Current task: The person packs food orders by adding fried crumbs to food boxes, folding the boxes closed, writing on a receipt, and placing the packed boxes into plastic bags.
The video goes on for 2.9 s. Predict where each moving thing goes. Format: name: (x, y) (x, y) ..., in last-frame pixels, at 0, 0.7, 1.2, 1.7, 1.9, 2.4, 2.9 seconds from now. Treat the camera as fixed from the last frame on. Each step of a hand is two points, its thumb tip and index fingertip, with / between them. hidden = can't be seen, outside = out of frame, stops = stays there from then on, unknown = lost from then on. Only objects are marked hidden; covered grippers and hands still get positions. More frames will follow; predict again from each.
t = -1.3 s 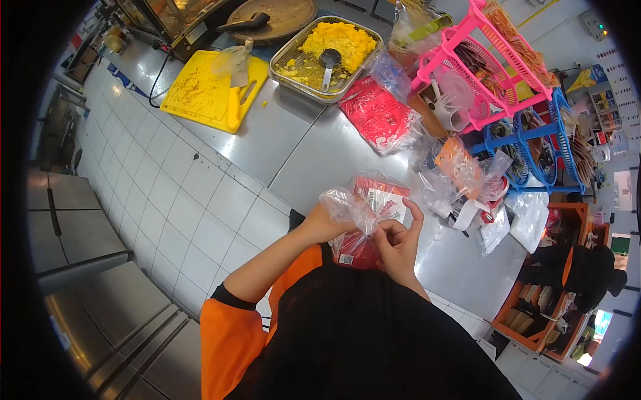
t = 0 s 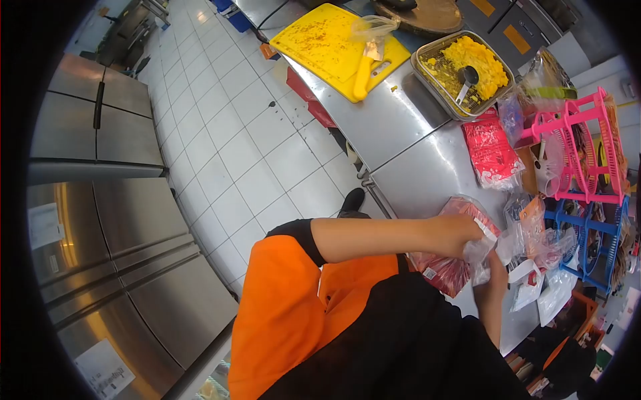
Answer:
red food box in a clear plastic bag: (454, 252) (450, 256) (457, 234) stops
long white paper receipt: (522, 270) (522, 270) (522, 270) (500, 288) (509, 307) (526, 324) (493, 300)
left hand: (466, 259)/(478, 247) (465, 248)/(482, 242) (496, 218)/(481, 217) (497, 298)/(490, 308) (516, 297)/(514, 300) (545, 335)/(550, 323) (493, 303)/(496, 300)
right hand: (481, 260)/(487, 255) (460, 273)/(462, 271) (527, 286)/(529, 284) (521, 279)/(509, 275) (505, 311)/(505, 312) (482, 333)/(483, 331) (526, 326)/(526, 317)

